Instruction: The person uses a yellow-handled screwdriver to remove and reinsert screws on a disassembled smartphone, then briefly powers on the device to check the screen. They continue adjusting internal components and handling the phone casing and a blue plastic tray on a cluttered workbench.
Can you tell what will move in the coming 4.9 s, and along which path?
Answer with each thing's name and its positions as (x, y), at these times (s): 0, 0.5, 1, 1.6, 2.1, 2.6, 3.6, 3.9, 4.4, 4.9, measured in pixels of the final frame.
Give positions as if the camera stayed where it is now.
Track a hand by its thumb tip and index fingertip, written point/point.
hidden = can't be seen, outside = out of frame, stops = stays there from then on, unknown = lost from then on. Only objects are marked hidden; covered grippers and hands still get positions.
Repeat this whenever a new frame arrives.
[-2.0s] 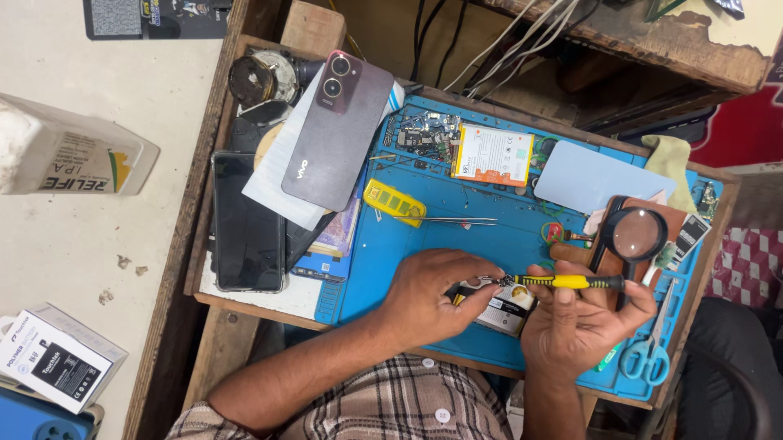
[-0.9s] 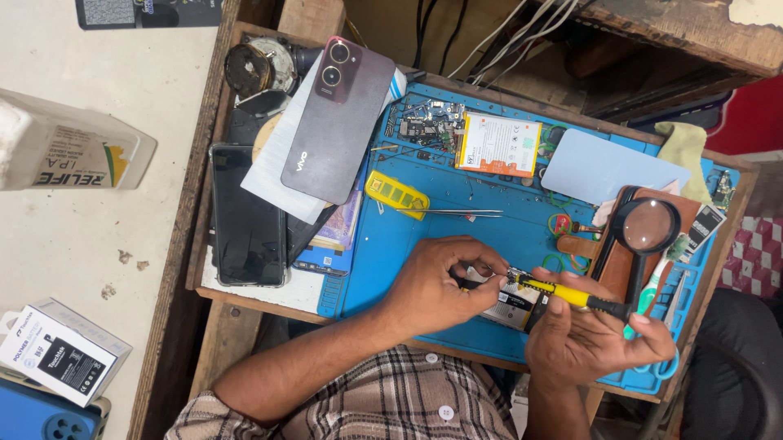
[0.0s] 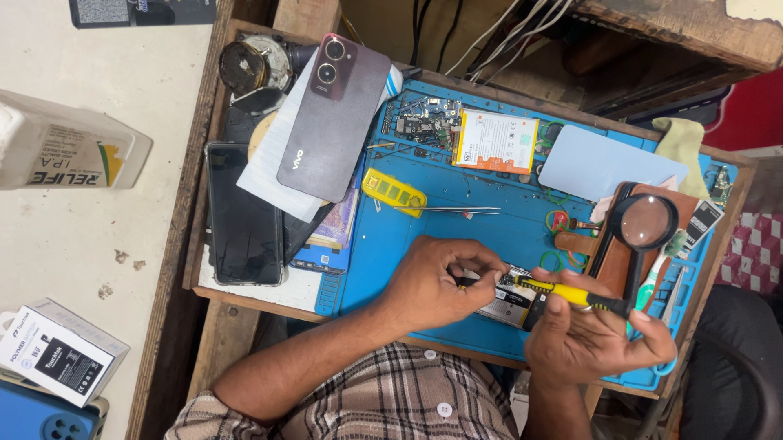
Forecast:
yellow and black screwdriver: (564, 292) (570, 282) (580, 285) (587, 291) (587, 295) (587, 294) (601, 251) (606, 259) (655, 328) (641, 348)
disassembled smartphone with exposed battery: (492, 301) (492, 301) (492, 301) (492, 301) (492, 301) (492, 301) (492, 301) (492, 301) (510, 285) (492, 279)
left hand: (496, 279)/(501, 270) (500, 286)/(507, 273) (495, 274)/(502, 261) (480, 252)/(491, 256) (478, 250)/(489, 253) (481, 251)/(489, 251) (496, 268)/(502, 260) (464, 247)/(471, 234) (513, 307)/(530, 272) (511, 313)/(540, 299)
right hand: (558, 292)/(616, 312) (567, 282)/(629, 293) (581, 283)/(647, 298) (583, 286)/(658, 323) (581, 288)/(653, 327) (581, 289)/(650, 328) (615, 253)/(667, 252) (604, 255)/(679, 273) (654, 320)/(730, 360) (640, 346)/(703, 384)

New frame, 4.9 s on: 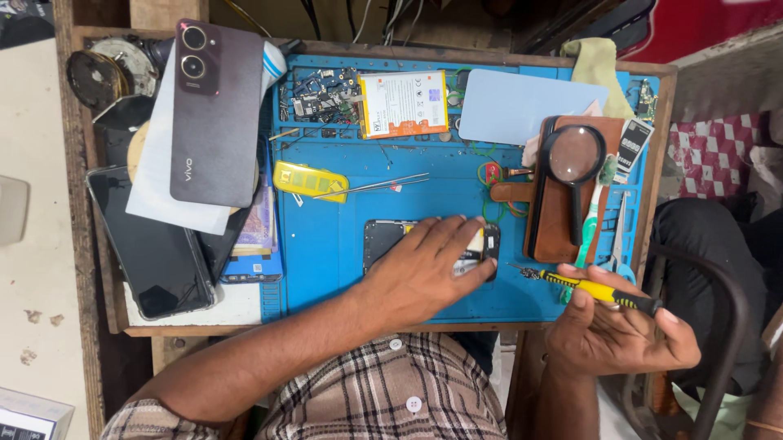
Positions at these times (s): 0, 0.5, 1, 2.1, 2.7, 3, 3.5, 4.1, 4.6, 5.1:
yellow and black screwdriver: (589, 287) (576, 284) (576, 286) (540, 284) (523, 276) (534, 274) (544, 266) (529, 273) (531, 274) (620, 291)
left hand: (461, 279)/(488, 259) (469, 285)/(495, 246) (466, 284)/(486, 238) (460, 294)/(487, 246) (458, 289)/(488, 248) (454, 288)/(484, 248) (457, 286)/(489, 236) (457, 288)/(491, 237) (460, 289)/(492, 246) (435, 289)/(475, 259)
right hand: (587, 286)/(650, 310) (571, 284)/(637, 308) (572, 283)/(637, 311) (528, 289)/(586, 307) (513, 288)/(568, 284) (515, 282)/(579, 275) (519, 276)/(600, 278) (515, 290)/(566, 275) (514, 273)/(574, 275) (624, 287)/(687, 309)

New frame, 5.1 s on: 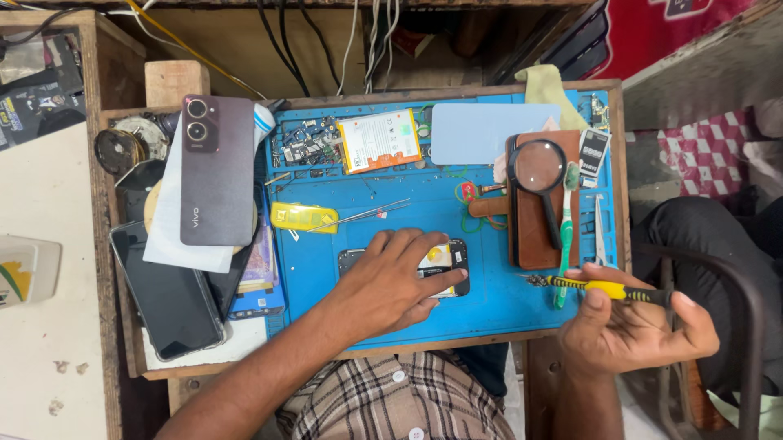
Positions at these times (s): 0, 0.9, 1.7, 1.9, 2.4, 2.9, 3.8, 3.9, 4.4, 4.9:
yellow and black screwdriver: (598, 288) (574, 287) (548, 210) (530, 218) (492, 260) (498, 254) (490, 249) (485, 241) (299, 220) (503, 217)
left hand: (427, 310)/(460, 276) (431, 299)/(462, 281) (423, 315)/(432, 302) (431, 314)/(434, 301) (420, 288)/(412, 282) (419, 292)/(414, 282) (421, 300)/(416, 275) (414, 315)/(403, 302) (411, 354)/(407, 350) (411, 286)/(404, 273)
right hand: (601, 284)/(664, 298) (567, 288)/(621, 299) (540, 207)/(595, 220) (529, 219)/(578, 226) (494, 260)/(544, 248) (490, 254)/(546, 241) (481, 246)/(540, 228) (471, 238)/(530, 224) (295, 230)/(311, 196) (506, 223)/(558, 196)

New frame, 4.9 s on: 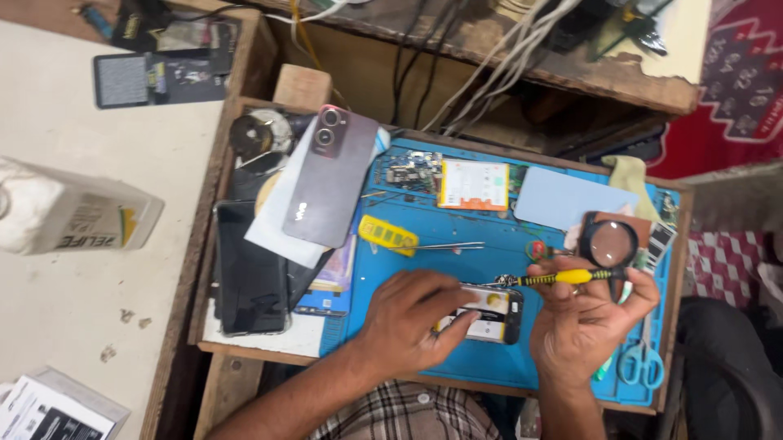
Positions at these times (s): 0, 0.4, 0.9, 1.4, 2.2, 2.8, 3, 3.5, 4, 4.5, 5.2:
yellow and black screwdriver: (564, 277) (566, 293) (568, 299) (572, 304) (572, 315) (571, 318) (571, 321) (567, 325) (570, 318) (559, 322) (582, 332)
left hand: (469, 317)/(469, 304) (510, 302)/(507, 287) (519, 315)/(513, 295) (516, 316)/(511, 306) (519, 321)/(515, 303) (515, 326)/(511, 311) (508, 321)/(510, 307) (501, 314)/(504, 304) (493, 312)/(498, 306) (493, 319)/(496, 314) (489, 298)/(492, 300)
right hand: (568, 283)/(618, 271) (565, 299)/(617, 287) (570, 305)/(619, 293) (572, 312)/(626, 301) (568, 319)/(625, 322) (570, 324)/(628, 322) (566, 323)/(626, 332) (560, 327)/(622, 341) (572, 323)/(630, 316) (558, 330)/(612, 323) (576, 332)/(640, 355)

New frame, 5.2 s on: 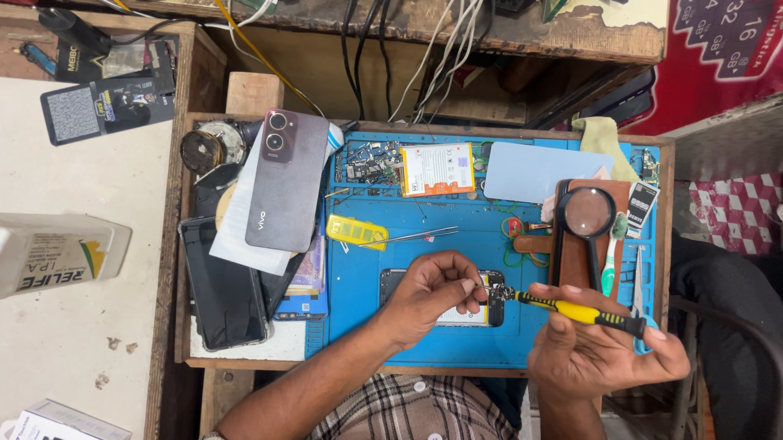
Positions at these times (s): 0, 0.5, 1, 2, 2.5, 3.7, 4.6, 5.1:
yellow and black screwdriver: (568, 309) (574, 300) (576, 284) (557, 294) (542, 317) (537, 311) (584, 305) (592, 295)
left hand: (471, 283)/(476, 286) (476, 285)/(481, 285) (487, 302)/(496, 285) (491, 292)/(499, 279) (486, 310)/(491, 295) (487, 312)/(490, 298) (485, 304)/(494, 284) (489, 292)/(486, 285)
right hand: (561, 310)/(631, 327) (569, 296)/(636, 311) (583, 286)/(636, 279) (552, 298)/(617, 291) (528, 318)/(590, 337) (516, 314)/(582, 326) (581, 304)/(652, 317) (590, 295)/(658, 301)

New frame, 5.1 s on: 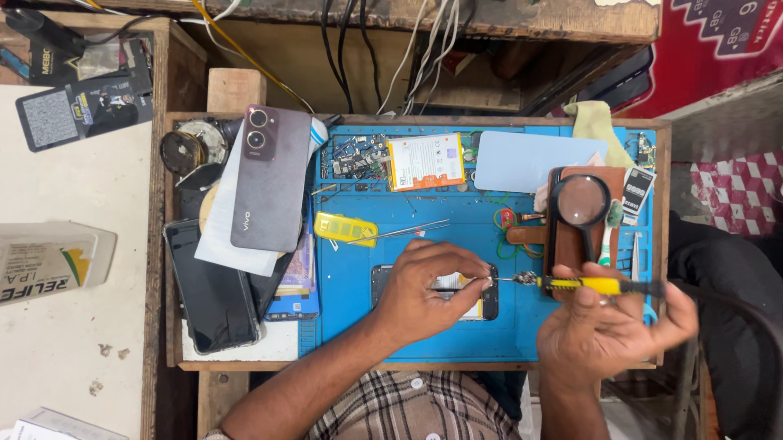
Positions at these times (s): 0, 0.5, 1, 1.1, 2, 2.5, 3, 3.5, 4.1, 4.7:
yellow and black screwdriver: (589, 285) (569, 301) (572, 302) (576, 302) (564, 302) (559, 309) (602, 307) (612, 315) (613, 321) (566, 316)
disassembled smartphone with exposed battery: (436, 292) (436, 292) (436, 292) (436, 292) (436, 292) (432, 291) (412, 283) (377, 259) (408, 286) (422, 295)
left hand: (483, 286)/(480, 278) (481, 286)/(477, 279) (482, 285)/(479, 278) (482, 286)/(480, 279) (486, 292)/(486, 284) (478, 332)/(489, 277) (440, 328)/(454, 266) (379, 266)/(418, 230) (391, 237)/(450, 230) (472, 328)/(474, 277)
right hand: (587, 284)/(657, 288) (559, 298)/(634, 318) (562, 297)/(632, 317) (567, 302)/(640, 319) (555, 305)/(632, 319) (546, 309)/(606, 326) (599, 303)/(664, 329) (607, 314)/(670, 337) (611, 315)/(681, 339) (561, 314)/(618, 337)

